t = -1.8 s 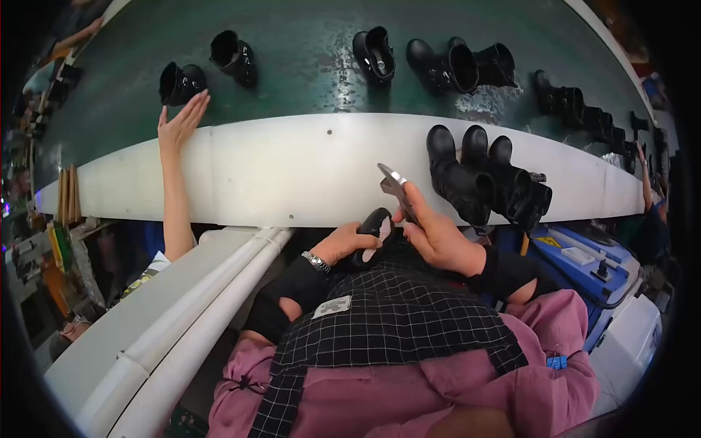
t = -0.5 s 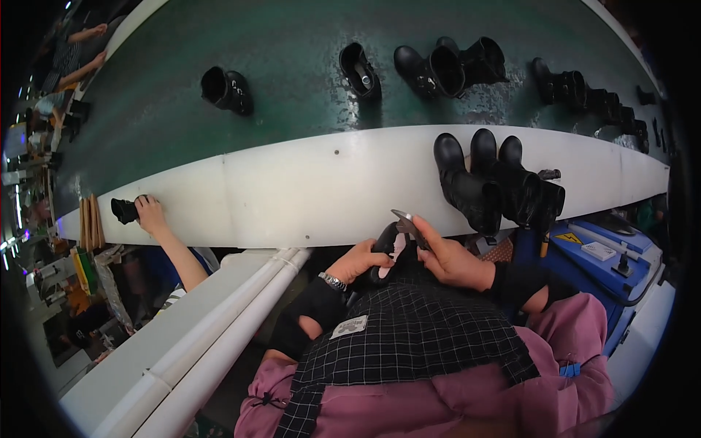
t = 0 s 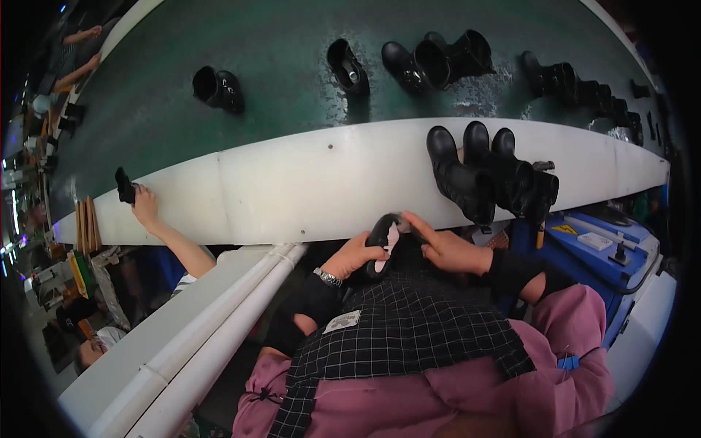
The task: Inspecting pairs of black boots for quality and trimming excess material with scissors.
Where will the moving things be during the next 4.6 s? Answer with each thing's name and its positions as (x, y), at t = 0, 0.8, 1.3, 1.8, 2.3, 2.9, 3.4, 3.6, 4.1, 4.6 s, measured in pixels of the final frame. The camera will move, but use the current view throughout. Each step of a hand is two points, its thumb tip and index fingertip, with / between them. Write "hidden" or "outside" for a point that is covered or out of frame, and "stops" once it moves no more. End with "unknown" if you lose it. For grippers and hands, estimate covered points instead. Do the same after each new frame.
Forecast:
metal pliers: (404, 226) (406, 180) (406, 180) (406, 180) (406, 180) (406, 180) (406, 180) (404, 175) (408, 181) (408, 181)
black buckled boot: (382, 246) (331, 233) (350, 217) (331, 215) (294, 206) (299, 207) (325, 216) (334, 227) (343, 231) (333, 259)
black buckled boot: (460, 177) (460, 177) (460, 177) (460, 177) (460, 177) (460, 177) (460, 177) (460, 177) (423, 211) (375, 249)
black buckled boot: (126, 186) (126, 186) (126, 186) (126, 186) (180, 113) (299, 129) (382, 211) stops
black buckled boot: (218, 89) (218, 89) (218, 89) (218, 89) (211, 93) (347, 104) (453, 124) stops
left hand: (385, 254)/(385, 243) (392, 224)/(357, 201) (329, 244)/(315, 225) (307, 212)/(301, 197) (301, 223)/(289, 213) (312, 221)/(289, 213) (327, 241)/(316, 220) (301, 237)/(303, 225) (321, 212)/(322, 200) (311, 244)/(311, 210)
right hand: (426, 247)/(407, 208) (379, 196)/(359, 185) (365, 165)/(343, 173) (245, 162)/(237, 113) (195, 141)/(195, 125) (346, 171)/(354, 158) (415, 237)/(415, 218) (413, 183)/(410, 191) (368, 209)/(362, 197) (360, 232)/(347, 200)

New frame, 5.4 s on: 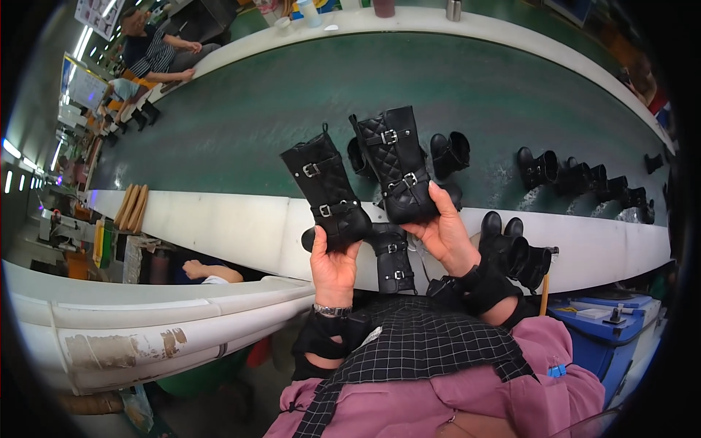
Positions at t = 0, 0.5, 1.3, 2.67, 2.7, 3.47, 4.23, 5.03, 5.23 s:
black buckled boot: (328, 192) (342, 182) (345, 186) (347, 186) (347, 185) (345, 183) (317, 239) (355, 259) (355, 259)
black buckled boot: (395, 166) (393, 161) (386, 160) (389, 161) (389, 161) (387, 154) (415, 204) (440, 213) (445, 219)
left hand: (314, 227)/(327, 215) (327, 215)/(343, 207) (330, 216)/(344, 211) (334, 215)/(348, 209) (334, 215)/(348, 209) (333, 214)/(346, 205) (318, 254)/(337, 242) (335, 182)/(339, 172) (313, 127)/(311, 126)
right hand: (434, 181)/(411, 186) (429, 186)/(407, 190) (423, 187)/(403, 191) (425, 189)/(407, 193) (425, 189)/(407, 193) (422, 187)/(403, 188) (434, 200)/(403, 207) (438, 207)/(410, 217) (449, 203)/(410, 219)

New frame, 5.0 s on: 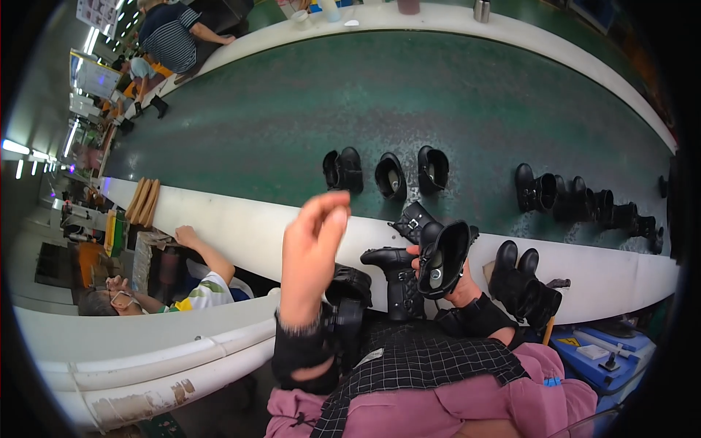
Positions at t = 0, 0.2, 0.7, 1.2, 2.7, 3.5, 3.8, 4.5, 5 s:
black buckled boot: (444, 258) (442, 261) (451, 279) (477, 230) (411, 328) (435, 307) (450, 327) (449, 327) (467, 310)
black buckled boot: (343, 171) (343, 171) (336, 164) (449, 164) (350, 315) (380, 281) (395, 295) (391, 306) (387, 297)
left hand: (336, 218)/(342, 204) (322, 141)/(321, 139) (329, 157)/(324, 160) (405, 194)/(424, 170) (310, 290)/(363, 257) (388, 252)/(395, 217) (396, 280)/(394, 233) (418, 279)/(408, 232) (393, 276)/(384, 229)
right hand: (447, 237)/(416, 244) (458, 233)/(417, 245) (471, 245)/(435, 248) (506, 194)/(469, 173) (441, 300)/(399, 270) (481, 295)/(446, 242) (486, 317)/(463, 257) (467, 314)/(442, 248) (512, 286)/(503, 245)

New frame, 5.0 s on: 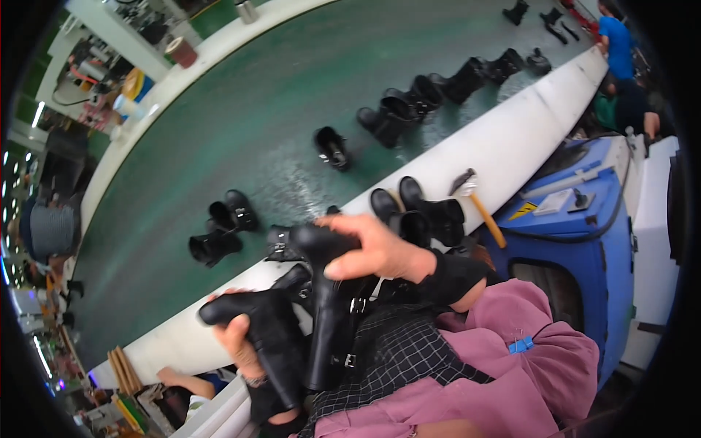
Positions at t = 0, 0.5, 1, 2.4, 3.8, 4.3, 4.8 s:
metal pliers: hidden (333, 279) (333, 279) (325, 270) (364, 294) (363, 273) (371, 292)
black buckled boot: (334, 301) (457, 156) stops
black buckled boot: (266, 334) (270, 348) (326, 335) (368, 323) (384, 305) stops
left hand: (242, 322)/(220, 290) (224, 332)/(242, 293) (305, 313)/(322, 284) (367, 327)/(368, 323) (381, 312)/(381, 308) stops
right hand: (333, 266)/(311, 232) (485, 138)/(492, 144) (489, 217)/(484, 225) (343, 286)/(341, 266) (388, 303)/(367, 283) (388, 297)/(361, 271) (391, 303)/(364, 281)

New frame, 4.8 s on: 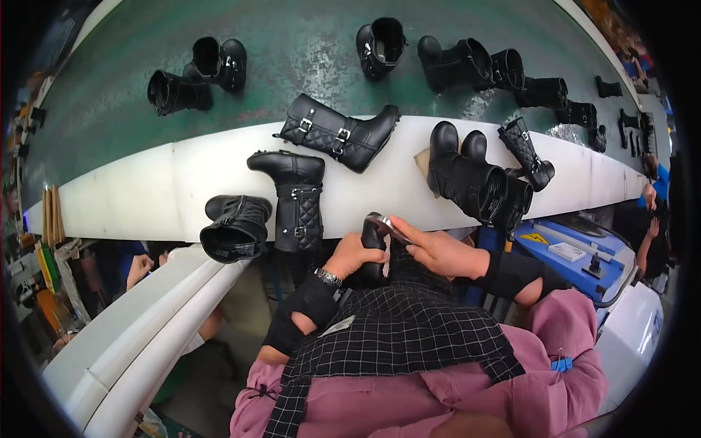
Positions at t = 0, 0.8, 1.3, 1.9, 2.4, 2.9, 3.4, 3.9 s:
metal pliers: (389, 228) (394, 186) (395, 188) (396, 191) (396, 191) (396, 191) hidden hidden
black buckled boot: (375, 249) (354, 229) (534, 206) (533, 172) (541, 194) (558, 191) stops
black buckled boot: (180, 92) (180, 92) (180, 92) (180, 92) (155, 98) outside (484, 32) (370, 128)
black buckled boot: (219, 62) (219, 62) (219, 62) (219, 62) (196, 79) outside (475, 102) (456, 129)
left hand: (384, 256)/(380, 252) (363, 230)/(377, 228) (566, 296)/(571, 222) (215, 51)/(190, 60) (173, 89)/(173, 97) (238, 2)/(229, 12) (461, 262)/(513, 187) (344, 36)/(396, 51)
right hand: (410, 252)/(393, 212) (407, 237)/(410, 204) (548, 293)/(574, 249) (537, 184)/(534, 177) (546, 209)/(551, 206) (492, 31)/(468, 22) (501, 72)/(447, 42) (496, 92)/(437, 78)

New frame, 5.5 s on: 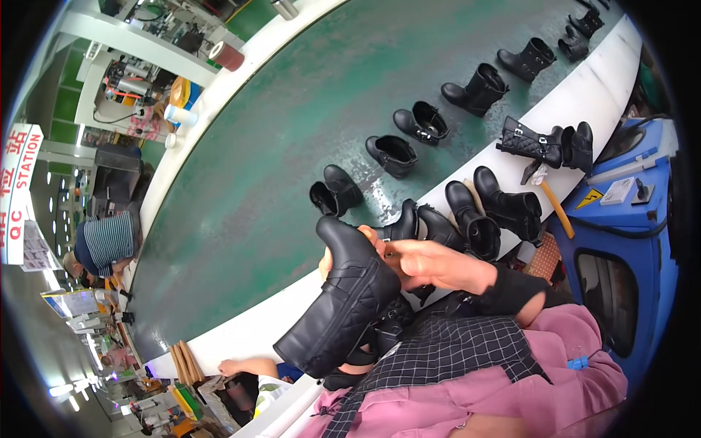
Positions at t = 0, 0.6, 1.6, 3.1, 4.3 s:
black buckled boot: (342, 296) (421, 238) (405, 252) (429, 287) (438, 290)
left hand: (327, 246)/(358, 231) (406, 235)/(408, 210) (398, 253)/(393, 227) (421, 270)/(416, 251) (425, 268)/(424, 255)
right hand: (404, 269)/(393, 249) (429, 264)/(444, 216) (412, 282)/(433, 235) (428, 245)/(413, 254) (435, 251)/(414, 263)

